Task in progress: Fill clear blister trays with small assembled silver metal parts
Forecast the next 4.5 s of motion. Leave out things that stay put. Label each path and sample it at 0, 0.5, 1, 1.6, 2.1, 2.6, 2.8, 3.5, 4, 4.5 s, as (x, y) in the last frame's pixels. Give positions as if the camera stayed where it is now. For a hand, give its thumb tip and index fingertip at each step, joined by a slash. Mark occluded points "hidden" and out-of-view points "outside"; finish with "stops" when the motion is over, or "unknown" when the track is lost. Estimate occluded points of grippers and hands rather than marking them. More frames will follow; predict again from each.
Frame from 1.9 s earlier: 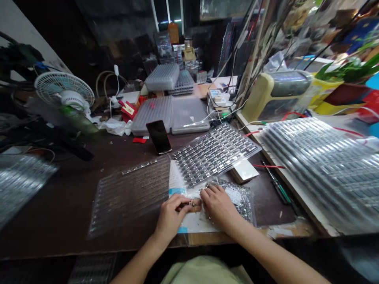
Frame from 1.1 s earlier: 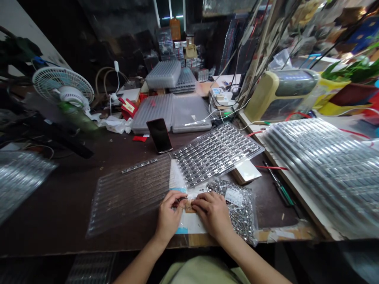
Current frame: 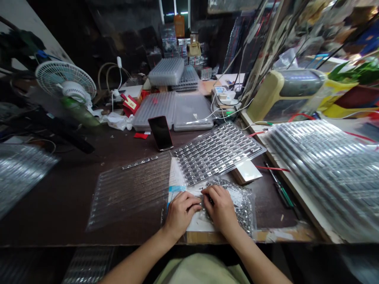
small silver metal part: (199, 204) (199, 204) (158, 156) hidden hidden hidden hidden hidden hidden hidden
small silver metal part: hidden hidden hidden (177, 152) (176, 189) (193, 203) (192, 202) (185, 197) (186, 196) (199, 202)
left hand: (200, 204)/(202, 202) (200, 204)/(203, 203) (166, 154)/(166, 154) (179, 149)/(179, 150) (179, 190)/(181, 186) (192, 204)/(197, 200) (192, 203)/(196, 200) (185, 198)/(187, 196) (186, 198)/(189, 195) (198, 202)/(201, 199)
right hand: (205, 195)/(202, 195) (205, 195)/(202, 195) (192, 202)/(194, 204) (188, 203)/(191, 205) (208, 202)/(207, 196) (214, 198)/(212, 199) (214, 198)/(210, 199) (192, 202)/(193, 203) (201, 202)/(199, 195) (209, 201)/(208, 203)

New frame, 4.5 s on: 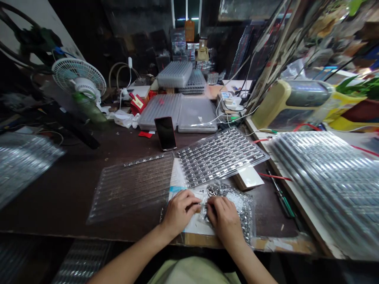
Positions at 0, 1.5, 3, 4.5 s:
small silver metal part: (199, 204) (162, 156) hidden hidden
left hand: (198, 204)/(202, 201) (167, 154)/(168, 154) (189, 202)/(193, 199) (187, 198)/(189, 197)
right hand: (210, 204)/(208, 206) (203, 205)/(203, 207) (208, 201)/(207, 202) (203, 201)/(202, 198)

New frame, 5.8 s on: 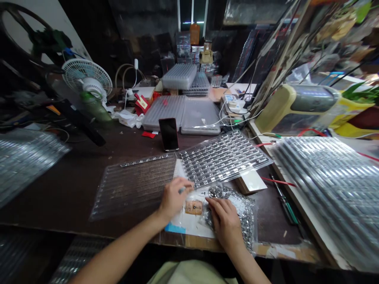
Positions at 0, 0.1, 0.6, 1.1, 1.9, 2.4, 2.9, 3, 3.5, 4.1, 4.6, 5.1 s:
small silver metal part: (188, 188) (178, 163) (167, 155) hidden hidden hidden hidden hidden hidden hidden hidden hidden
small silver metal part: hidden hidden hidden (179, 157) (191, 201) (195, 206) (195, 206) (195, 207) (188, 199) (192, 197) (202, 206) (176, 158)
left hand: (190, 185)/(194, 183) (181, 165)/(182, 163) (172, 153)/(174, 153) (179, 159)/(180, 157) (190, 202)/(193, 200) (195, 207)/(199, 204) (196, 207)/(200, 205) (196, 207)/(200, 205) (188, 199)/(190, 198) (193, 198)/(196, 197) (201, 209)/(204, 206) (180, 160)/(181, 160)
right hand: (212, 206)/(206, 200) (213, 206)/(206, 199) (210, 206)/(206, 203) (195, 206)/(194, 207) (208, 206)/(208, 207) (216, 205)/(211, 204) (210, 204)/(208, 205) (209, 204)/(206, 203) (194, 205)/(191, 203) (208, 204)/(208, 207) (212, 204)/(210, 205) (212, 205)/(208, 204)

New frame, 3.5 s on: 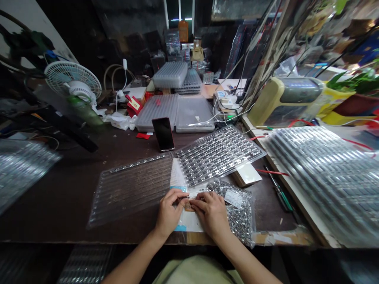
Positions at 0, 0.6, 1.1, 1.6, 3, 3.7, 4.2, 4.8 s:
small silver metal part: (187, 197) (191, 196) (201, 203) (172, 158) hidden hidden hidden hidden
small silver metal part: hidden hidden hidden hidden (176, 201) (193, 204) (193, 205) (186, 197)
left hand: (186, 197)/(189, 196) (192, 196)/(195, 194) (200, 206)/(203, 203) (176, 160)/(177, 159) (176, 203)/(178, 199) (192, 204)/(195, 201) (191, 203)/(194, 201) (186, 197)/(189, 195)
right hand: (193, 203)/(190, 201) (207, 201)/(207, 203) (210, 200)/(209, 201) (210, 202)/(206, 201) (203, 202)/(200, 195) (214, 201)/(208, 197) (208, 202)/(206, 201) (201, 203)/(197, 195)

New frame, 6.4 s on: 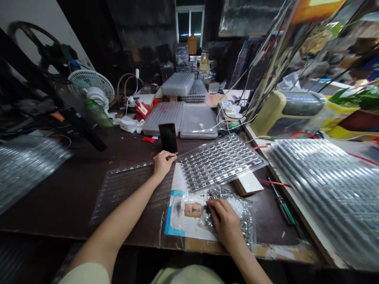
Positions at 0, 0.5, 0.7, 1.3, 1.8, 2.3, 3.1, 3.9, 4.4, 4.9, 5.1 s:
small silver metal part: hidden hidden hidden (172, 177) (181, 203) (189, 205) (192, 206) (188, 199) (200, 210) (190, 197) (160, 164)
left hand: (176, 157)/(176, 157) (170, 157)/(172, 158) (175, 157)/(176, 157) (172, 177)/(175, 173) (181, 205)/(183, 202) (188, 205)/(191, 204) (190, 206)/(194, 205) (188, 200)/(191, 198) (199, 210)/(203, 208) (188, 193)/(192, 191) (163, 165)/(164, 164)
right hand: (211, 207)/(206, 204) (211, 208)/(205, 206) (210, 208)/(206, 208) (192, 208)/(190, 208) (194, 209)/(190, 206) (209, 207)/(208, 207) (202, 207)/(199, 206) (209, 206)/(207, 206) (214, 205)/(211, 205) (211, 206)/(207, 205) (199, 209)/(200, 212)

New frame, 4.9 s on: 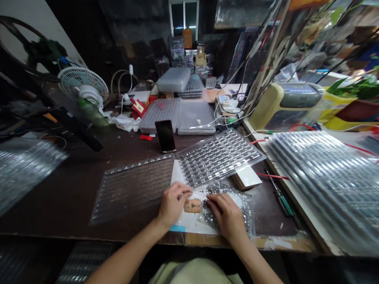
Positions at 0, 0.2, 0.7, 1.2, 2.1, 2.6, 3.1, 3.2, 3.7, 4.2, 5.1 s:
small silver metal part: (189, 193) (159, 162) (157, 159) hidden hidden hidden hidden hidden hidden hidden hidden
small silver metal part: hidden hidden hidden (177, 155) (193, 204) (186, 197) (187, 197) (187, 196) (200, 204) (200, 204) hidden
left hand: (187, 189)/(191, 187) (161, 163)/(162, 162) (160, 159)/(162, 158) (176, 154)/(177, 154) (193, 205)/(196, 201) (187, 198)/(190, 196) (186, 197)/(189, 195) (186, 195)/(189, 193) (201, 205)/(204, 202) (197, 202)/(201, 200) (184, 158)/(184, 159)
right hand: (210, 201)/(206, 200) (198, 204)/(199, 207) (194, 203)/(191, 204) (201, 202)/(197, 197) (212, 202)/(208, 202) (194, 203)/(196, 205) (207, 204)/(201, 200) (208, 204)/(203, 202) (212, 201)/(209, 202) (212, 201)/(206, 201) (192, 203)/(190, 203)

